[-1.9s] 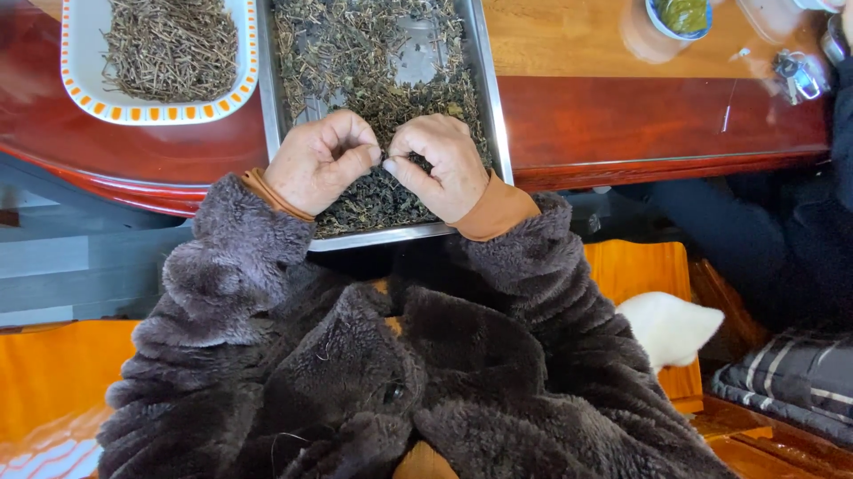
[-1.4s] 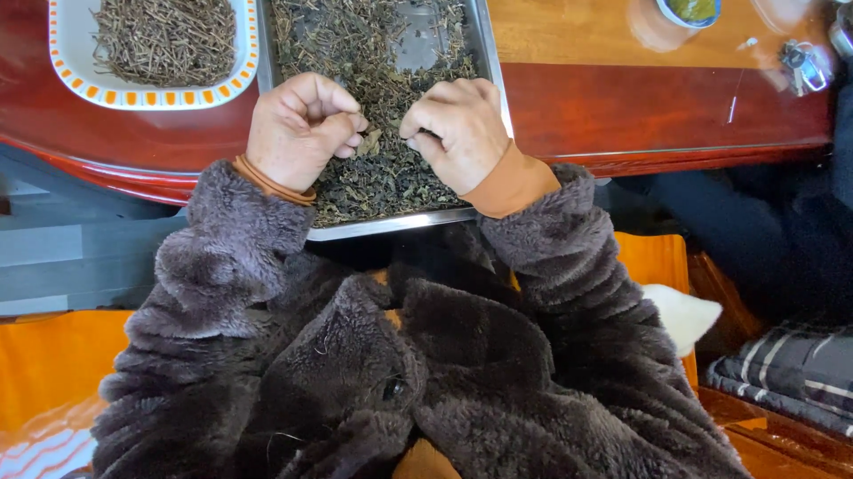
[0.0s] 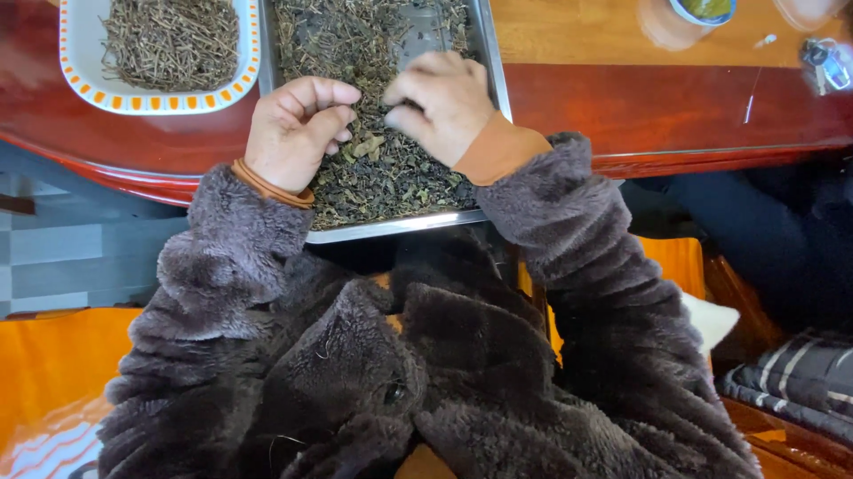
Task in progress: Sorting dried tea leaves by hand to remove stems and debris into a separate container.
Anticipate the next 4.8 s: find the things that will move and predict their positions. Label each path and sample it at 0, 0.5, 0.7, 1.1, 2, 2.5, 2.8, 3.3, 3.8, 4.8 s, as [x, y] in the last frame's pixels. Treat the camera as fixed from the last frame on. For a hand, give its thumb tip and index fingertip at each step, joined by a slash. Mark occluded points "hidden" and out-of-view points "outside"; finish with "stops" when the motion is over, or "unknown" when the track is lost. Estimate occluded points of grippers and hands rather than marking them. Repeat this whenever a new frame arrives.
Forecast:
olive dried tea leaf: hidden [385, 135] [407, 107] [403, 119] [403, 119] hidden hidden hidden hidden hidden
left hand: [345, 108]/[358, 95] [349, 109]/[357, 98] [352, 112]/[360, 102] [380, 132]/[379, 133] [379, 118]/[375, 132] [408, 148]/[391, 136] [390, 124]/[377, 134] [360, 103]/[356, 123] [369, 113]/[376, 120] [334, 82]/[338, 98]
right hand: [387, 119]/[388, 103] [394, 140]/[400, 130] [412, 120]/[415, 117] [421, 115]/[424, 102] [420, 136]/[427, 145] [410, 121]/[425, 136] [400, 106]/[410, 124] [409, 127]/[390, 124] [412, 112]/[408, 118] [419, 148]/[414, 127]

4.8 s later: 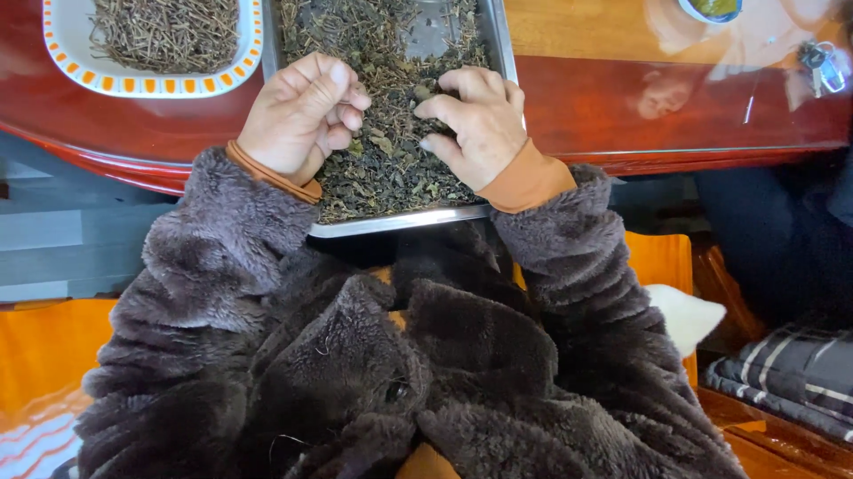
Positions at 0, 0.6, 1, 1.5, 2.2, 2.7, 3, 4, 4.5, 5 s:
thin dried tea stem: hidden [461, 118] [455, 119] [448, 132] hidden hidden hidden hidden hidden hidden
left hand: [346, 69]/[350, 86] [386, 87]/[393, 84] [456, 138]/[444, 125] [452, 137]/[436, 136] unknown
right hand: [427, 141]/[423, 119] [467, 99]/[464, 109] [463, 111]/[461, 112] [457, 129]/[450, 127] [460, 139]/[452, 134] [449, 83]/[443, 85] [395, 53]/[393, 57] [401, 68]/[395, 53] [407, 38]/[398, 37] [390, 62]/[390, 61]

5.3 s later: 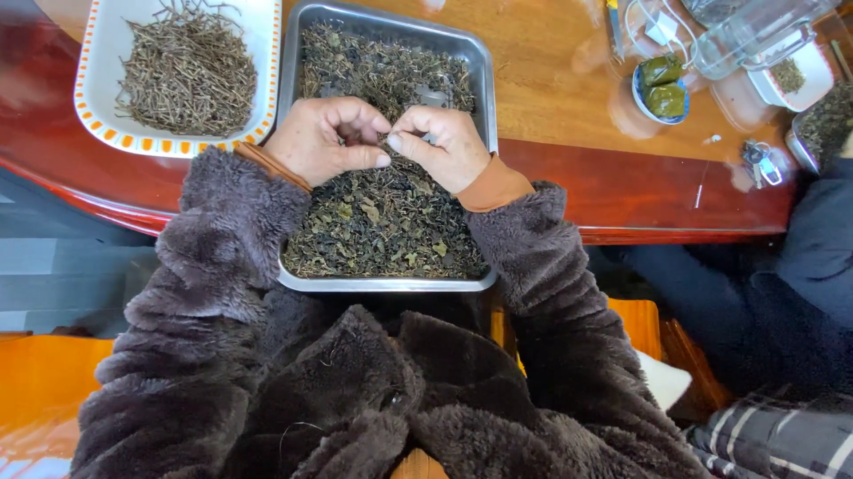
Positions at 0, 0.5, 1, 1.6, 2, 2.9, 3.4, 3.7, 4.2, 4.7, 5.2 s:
left hand: [392, 158]/[390, 137] [383, 132]/[380, 135] [391, 147]/[388, 136] [363, 138]/[354, 139] [376, 141]/[383, 114] [357, 121]/[369, 116] [344, 119]/[365, 121] [334, 119]/[355, 121] [348, 120]/[365, 123] [382, 161]/[381, 158] [375, 170]/[376, 173]
right hand: [390, 135]/[390, 141] [393, 137]/[398, 149] [396, 140]/[393, 152] [400, 178]/[407, 178] [417, 145]/[414, 150] [402, 147]/[398, 134] [409, 145]/[406, 142] [410, 134]/[413, 147] [403, 175]/[408, 173] [419, 150]/[419, 140] [394, 173]/[398, 174]

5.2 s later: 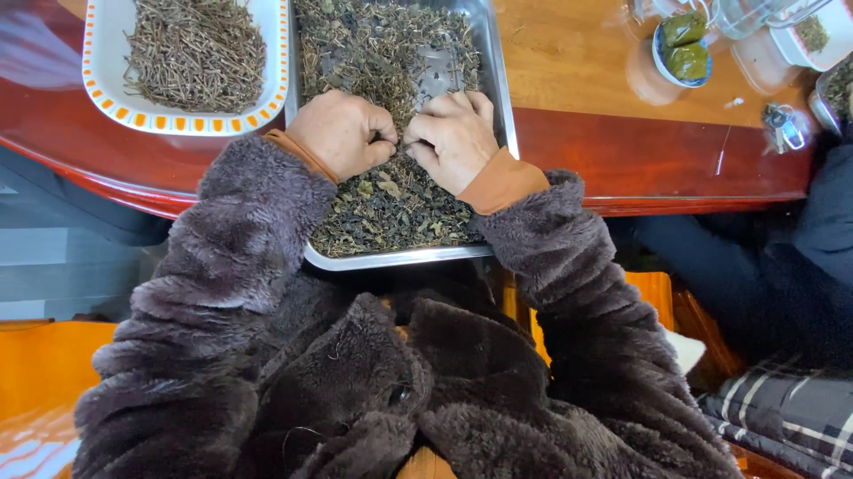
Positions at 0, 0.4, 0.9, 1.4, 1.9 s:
left hand: [390, 144]/[392, 147] [391, 115]/[390, 120] [410, 133]/[404, 127] [369, 82]/[362, 91] [364, 82]/[372, 72]
right hand: [410, 147]/[414, 147] [423, 116]/[413, 114] [409, 131]/[409, 126] [417, 124]/[403, 127] [419, 125]/[418, 117]

